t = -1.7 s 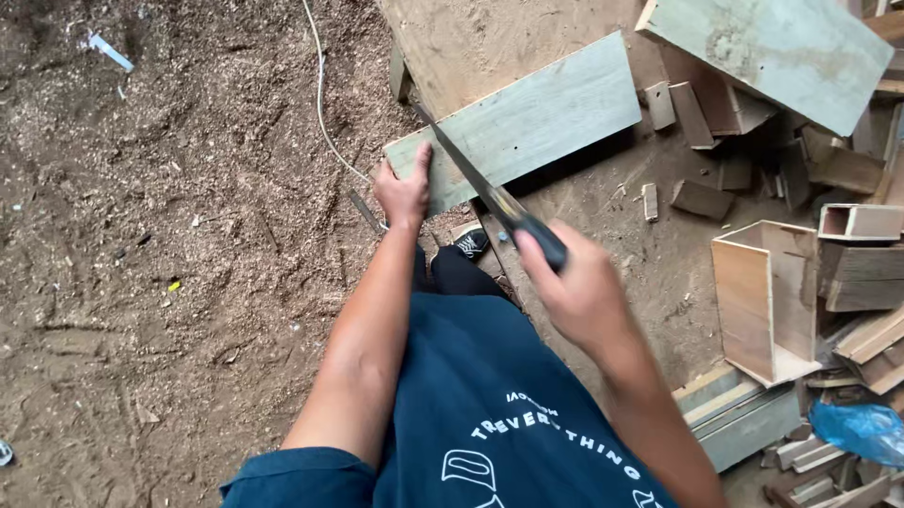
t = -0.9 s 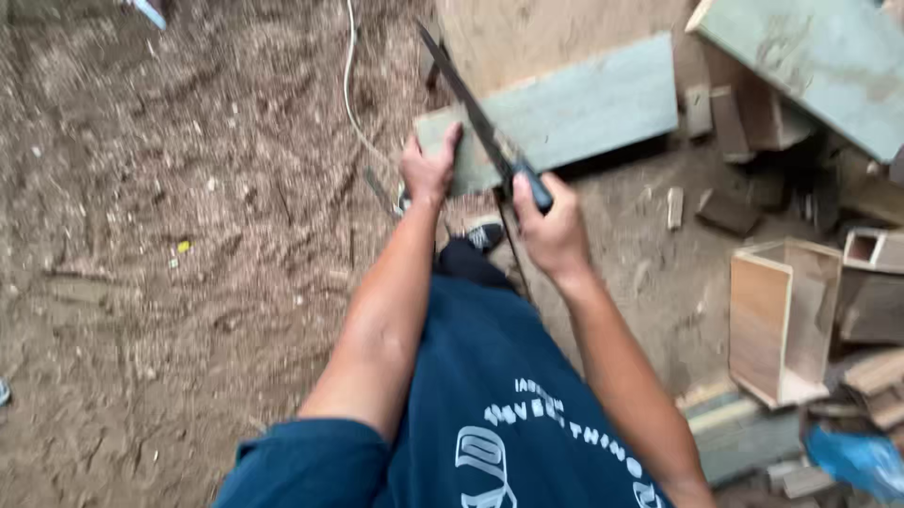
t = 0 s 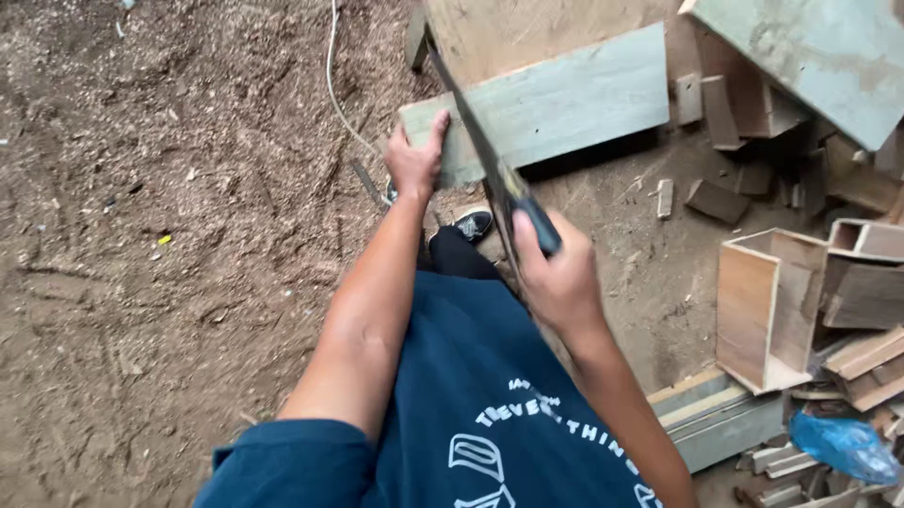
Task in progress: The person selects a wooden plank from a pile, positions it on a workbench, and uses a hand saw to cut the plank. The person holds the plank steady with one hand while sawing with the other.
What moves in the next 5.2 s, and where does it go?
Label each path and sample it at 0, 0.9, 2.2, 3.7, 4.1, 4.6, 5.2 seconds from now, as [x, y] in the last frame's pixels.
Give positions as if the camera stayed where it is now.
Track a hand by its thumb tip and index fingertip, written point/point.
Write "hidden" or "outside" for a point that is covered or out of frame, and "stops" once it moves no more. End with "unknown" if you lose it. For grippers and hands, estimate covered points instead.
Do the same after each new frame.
hand saw with black handle: [497, 169] [498, 195] [482, 158] [453, 126] [487, 205] [456, 143] [459, 146]
narrow pale green wooden plank: [540, 107] [535, 107] [531, 98] [524, 110] [525, 111] [517, 105] [507, 101]
left hand: [441, 117]/[420, 118] [435, 112]/[414, 120] [423, 115]/[403, 124] [434, 115]/[411, 126] [431, 113]/[411, 125] [430, 109]/[409, 118] [420, 110]/[393, 117]
right hand: [514, 214]/[518, 237] [513, 260]/[517, 256] [492, 208]/[498, 226] [470, 201]/[474, 207] [518, 306]/[518, 325] [481, 216]/[485, 235] [480, 185]/[484, 205]

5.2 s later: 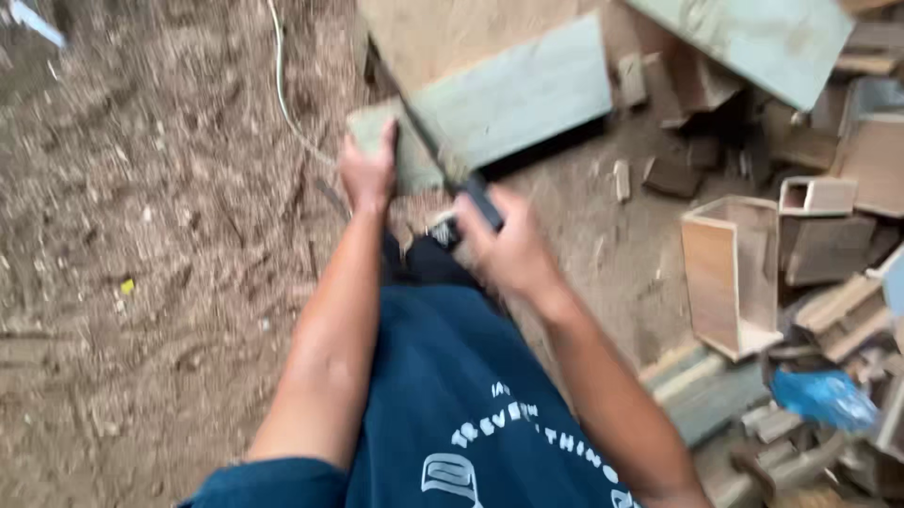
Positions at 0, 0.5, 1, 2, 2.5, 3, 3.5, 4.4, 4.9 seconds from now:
hand saw with black handle: [436, 152] [528, 185] [540, 196] [488, 212] [489, 228] [485, 217] [515, 234] [492, 192] [502, 222]
narrow pale green wooden plank: [486, 104] [498, 105] [503, 102] [519, 112] [515, 106] [516, 96] [520, 96] stops
left hand: [401, 121]/[376, 130] [397, 123]/[375, 128] [372, 138]/[392, 156] [435, 201]/[402, 100] [435, 199]/[402, 99] [439, 196]/[401, 97] [432, 144]/[368, 101] [429, 124]/[412, 127] [429, 125]/[414, 135]
right hand: [461, 189]/[467, 208] [556, 274]/[560, 273] [567, 290]/[572, 309] [518, 297]/[528, 313] [523, 313]/[528, 330] [513, 304]/[519, 325] [551, 314]/[564, 334] [519, 260]/[524, 284] [534, 298]/[537, 318]

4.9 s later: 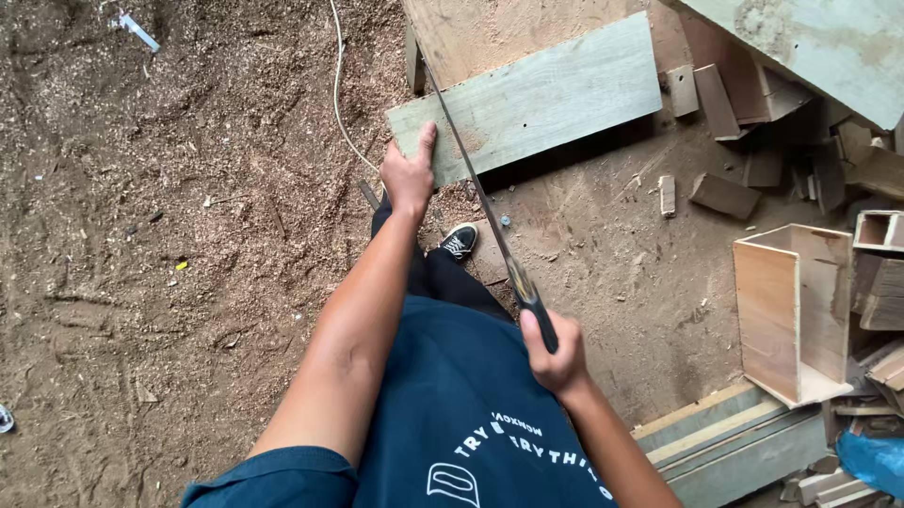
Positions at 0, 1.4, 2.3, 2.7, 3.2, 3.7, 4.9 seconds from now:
hand saw with black handle: [494, 226] [485, 188] [462, 181] [494, 239] [433, 127] [465, 181] [441, 152]
left hand: [431, 127]/[419, 139] [431, 139]/[432, 149] [411, 122]/[407, 145] [408, 118]/[401, 140] [408, 116]/[396, 137] [408, 119]/[398, 145] [412, 121]/[403, 151]
right hand: [524, 308]/[527, 331] [531, 266]/[538, 296] [499, 239]/[509, 276] [538, 338]/[536, 336] [451, 171]/[461, 193] [492, 222]/[490, 229] [464, 197]/[470, 217]

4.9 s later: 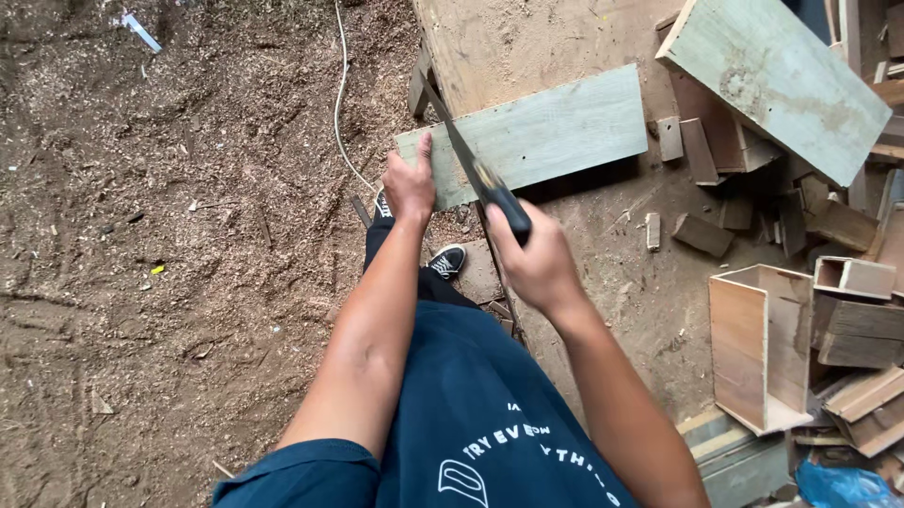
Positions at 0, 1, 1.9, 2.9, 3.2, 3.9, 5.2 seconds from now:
hand saw with black handle: [472, 167] [459, 139] [459, 153] [516, 249] [458, 148] [465, 162] [460, 153]
left hand: [424, 139]/[410, 167] [431, 136]/[409, 158] [430, 139]/[410, 158] [444, 144]/[409, 153] [440, 142]/[411, 153] [437, 137]/[411, 151] [433, 137]/[400, 147]
right hand: [492, 209]/[492, 229] [471, 184]/[475, 194] [482, 220]/[482, 236] [549, 328]/[553, 346] [480, 197]/[484, 219] [489, 222]/[496, 245] [483, 201]/[489, 213]

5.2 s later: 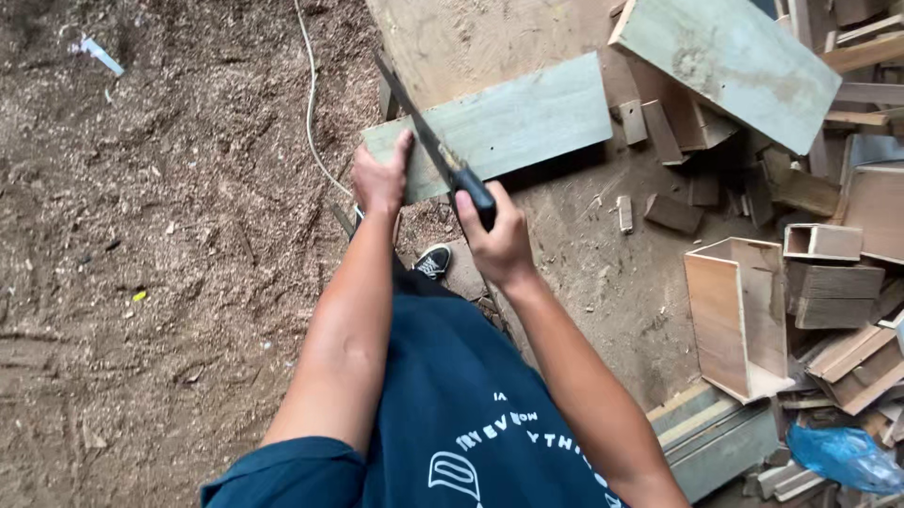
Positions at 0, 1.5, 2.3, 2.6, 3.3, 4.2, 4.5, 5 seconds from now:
hand saw with black handle: [435, 148] [444, 141] [424, 121] [453, 136] [416, 123] [470, 153] [420, 128] [418, 113]
right hand: [460, 194]/[467, 205] [453, 122]/[468, 141] [436, 118]/[451, 123] [459, 106]/[476, 135] [426, 105]/[439, 111] [503, 160]/[515, 182] [440, 120]/[452, 132] [422, 103]/[444, 130]

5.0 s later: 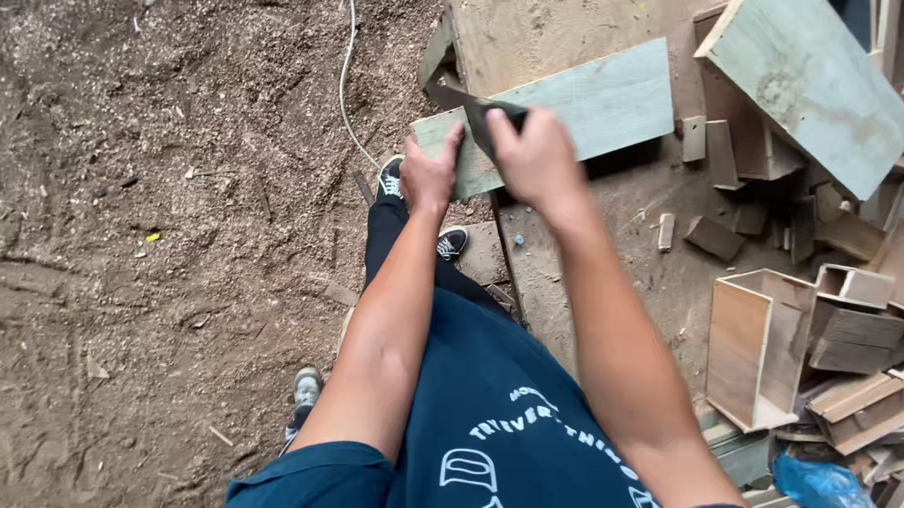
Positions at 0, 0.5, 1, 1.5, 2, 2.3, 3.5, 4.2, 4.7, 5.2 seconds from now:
hand saw with black handle: [477, 116] [512, 151] [515, 170] [498, 150] [481, 137] [510, 171] [467, 121] [476, 130] [477, 136] [479, 143]
narrow pale green wooden plank: [548, 117] [548, 128] [548, 128] [555, 125] [549, 133] [551, 133] [550, 129] [548, 131] [556, 147] [561, 144]
left hand: [458, 131]/[423, 144] [459, 134]/[421, 145] [462, 135]/[425, 149] [465, 132]/[424, 143] [465, 138]/[426, 147] [463, 139]/[426, 151] [464, 140]/[430, 151] [463, 136]/[429, 148] [466, 147]/[429, 155] [472, 145]/[431, 150]
right hand: [485, 108]/[500, 136] [533, 141]/[544, 172] [541, 164]/[556, 175] [528, 175]/[540, 180] [512, 175]/[521, 178] [528, 168]/[539, 183] [485, 143]/[498, 156] [497, 150]/[506, 156] [491, 159]/[502, 163] [487, 158]/[498, 169]

